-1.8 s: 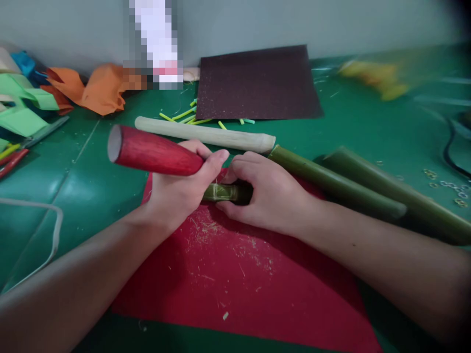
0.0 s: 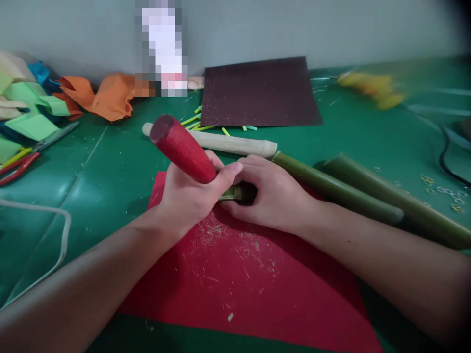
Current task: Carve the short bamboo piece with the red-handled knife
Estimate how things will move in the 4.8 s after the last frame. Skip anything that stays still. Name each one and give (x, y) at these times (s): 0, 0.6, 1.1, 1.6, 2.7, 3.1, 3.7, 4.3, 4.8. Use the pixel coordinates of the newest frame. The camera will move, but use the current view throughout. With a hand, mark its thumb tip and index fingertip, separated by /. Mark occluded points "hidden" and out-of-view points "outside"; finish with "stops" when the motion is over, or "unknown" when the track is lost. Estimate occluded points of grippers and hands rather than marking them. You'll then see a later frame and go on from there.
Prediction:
red-handled carving knife: (191, 158) (183, 167) (182, 168) (186, 174) (179, 175) (182, 176) (179, 177) (171, 172) (181, 165)
left hand: (237, 163)/(225, 177) (235, 171)/(220, 192) (239, 175)/(221, 194) (243, 178)/(224, 196) (236, 171)/(223, 189) (240, 181)/(225, 198) (237, 182)/(222, 201) (235, 173)/(222, 192) (235, 173)/(224, 188)
right hand: (229, 201)/(233, 192) (228, 201)/(237, 192) (226, 200)/(240, 191) (228, 200)/(243, 193) (229, 203)/(236, 194) (229, 203)/(244, 196) (229, 201)/(246, 195) (229, 202)/(241, 195) (229, 203)/(238, 193)

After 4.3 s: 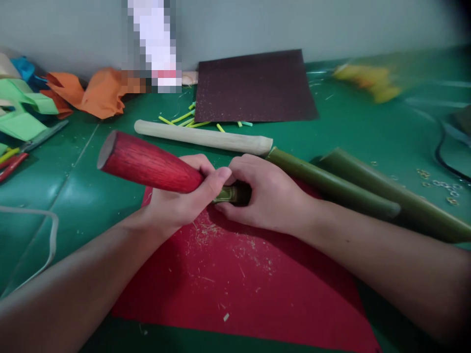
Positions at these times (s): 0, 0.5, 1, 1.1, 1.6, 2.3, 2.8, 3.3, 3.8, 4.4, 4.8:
red-handled carving knife: (162, 170) (172, 163) (171, 167) (167, 155) (174, 162) (176, 166) (179, 156) (179, 159) (182, 168) (190, 171) (192, 175)
short green bamboo piece: (229, 194) (230, 193) (227, 192) (224, 193) (230, 194) (233, 195) (227, 192) (231, 190) (235, 194) (242, 197) (247, 197)
left hand: (228, 170)/(215, 190) (229, 170)/(218, 186) (224, 157)/(213, 175) (221, 155)/(211, 175) (232, 170)/(217, 187) (234, 172)/(217, 193) (229, 160)/(216, 178) (226, 156)/(209, 179) (236, 162)/(218, 181) (246, 176)/(226, 195) (243, 176)/(228, 187)
right hand: (223, 200)/(236, 193) (224, 201)/(233, 191) (223, 200)/(231, 189) (223, 201)/(230, 190) (223, 201)/(229, 191) (223, 201)/(237, 192) (224, 200)/(226, 188) (228, 198)/(237, 190) (219, 198)/(223, 189) (227, 201)/(234, 196) (225, 202)/(232, 195)

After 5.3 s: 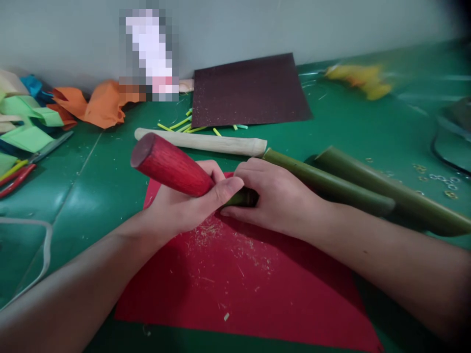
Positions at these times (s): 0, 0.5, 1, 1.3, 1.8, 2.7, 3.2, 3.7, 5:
red-handled carving knife: (181, 173) (189, 181) (164, 159) (188, 165) (173, 167) (178, 160) (180, 163) (177, 163) (173, 166)
short green bamboo piece: (239, 199) (246, 197) (224, 201) (234, 201) (228, 203) (227, 201) (229, 202) (228, 202) (224, 202)
left hand: (240, 182)/(220, 199) (241, 185)/(229, 195) (226, 160)/(210, 181) (240, 177)/(222, 194) (234, 170)/(218, 189) (230, 168)/(216, 185) (233, 170)/(218, 188) (228, 172)/(217, 188) (218, 171)/(206, 189)
right hand: (222, 206)/(239, 199) (223, 202)/(235, 196) (223, 212)/(233, 197) (224, 210)/(236, 196) (223, 212)/(230, 197) (224, 212)/(235, 197) (224, 212)/(234, 199) (223, 212)/(237, 198) (223, 213)/(230, 198)

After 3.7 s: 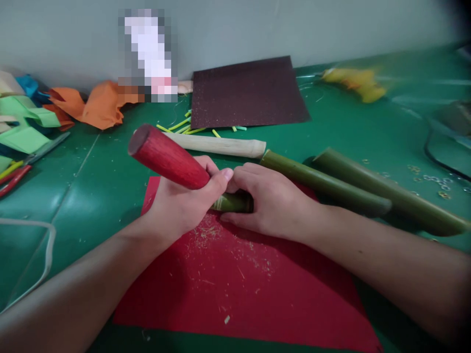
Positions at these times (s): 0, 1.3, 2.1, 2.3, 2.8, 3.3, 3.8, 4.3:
red-handled carving knife: (177, 165) (173, 168) (175, 179) (173, 172) (162, 168) (112, 179) (99, 183) (104, 184)
short green bamboo piece: (228, 203) (224, 203) (229, 205) (224, 204) (222, 203) (221, 195) (278, 174) (252, 178)
left hand: (229, 173)/(217, 190) (218, 173)/(206, 191) (229, 177)/(217, 197) (220, 174)/(211, 194) (206, 170)/(194, 193) (177, 152)/(181, 181) (165, 147)/(175, 177) (171, 149)/(180, 178)
right hand: (223, 213)/(237, 200) (223, 214)/(230, 199) (224, 213)/(236, 201) (224, 214)/(232, 200) (224, 215)/(232, 201) (227, 201)/(230, 189) (275, 177)/(289, 148) (255, 180)/(264, 161)

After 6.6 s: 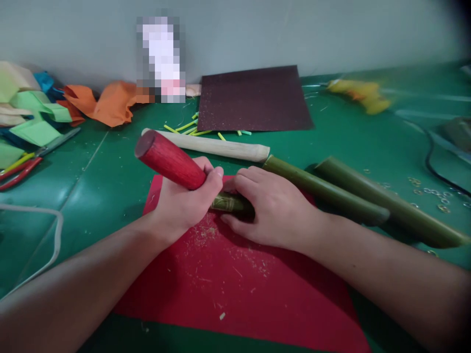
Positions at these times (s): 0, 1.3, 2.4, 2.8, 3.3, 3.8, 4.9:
red-handled carving knife: (178, 167) (177, 167) (176, 177) (181, 173) (179, 169) (184, 172) (182, 168)
left hand: (220, 170)/(212, 191) (226, 174)/(212, 195) (230, 181)/(217, 200) (231, 180)/(218, 198) (230, 178)/(215, 199) (233, 170)/(222, 184) (230, 169)/(219, 184)
right hand: (228, 212)/(230, 199) (227, 209)/(230, 201) (229, 208)/(238, 204) (229, 208)/(238, 202) (230, 209)/(236, 202) (230, 210)/(231, 199) (230, 209)/(233, 200)

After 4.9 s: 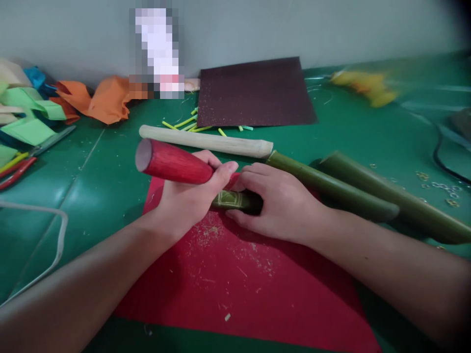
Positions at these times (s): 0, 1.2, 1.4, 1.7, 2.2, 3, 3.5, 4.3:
red-handled carving knife: (183, 166) (187, 174) (183, 165) (173, 166) (184, 168) (186, 165) (177, 162) (187, 162)
left hand: (233, 166)/(222, 182) (238, 180)/(223, 199) (235, 173)/(223, 187) (231, 169)/(218, 189) (235, 173)/(224, 188) (239, 174)/(225, 187) (232, 164)/(218, 187) (233, 163)/(221, 178)
right hand: (233, 208)/(236, 198) (234, 206)/(245, 201) (234, 206)/(240, 198) (234, 206)/(239, 198) (235, 205)/(241, 198) (235, 205)/(242, 198) (235, 207)/(238, 197) (231, 207)/(234, 196)

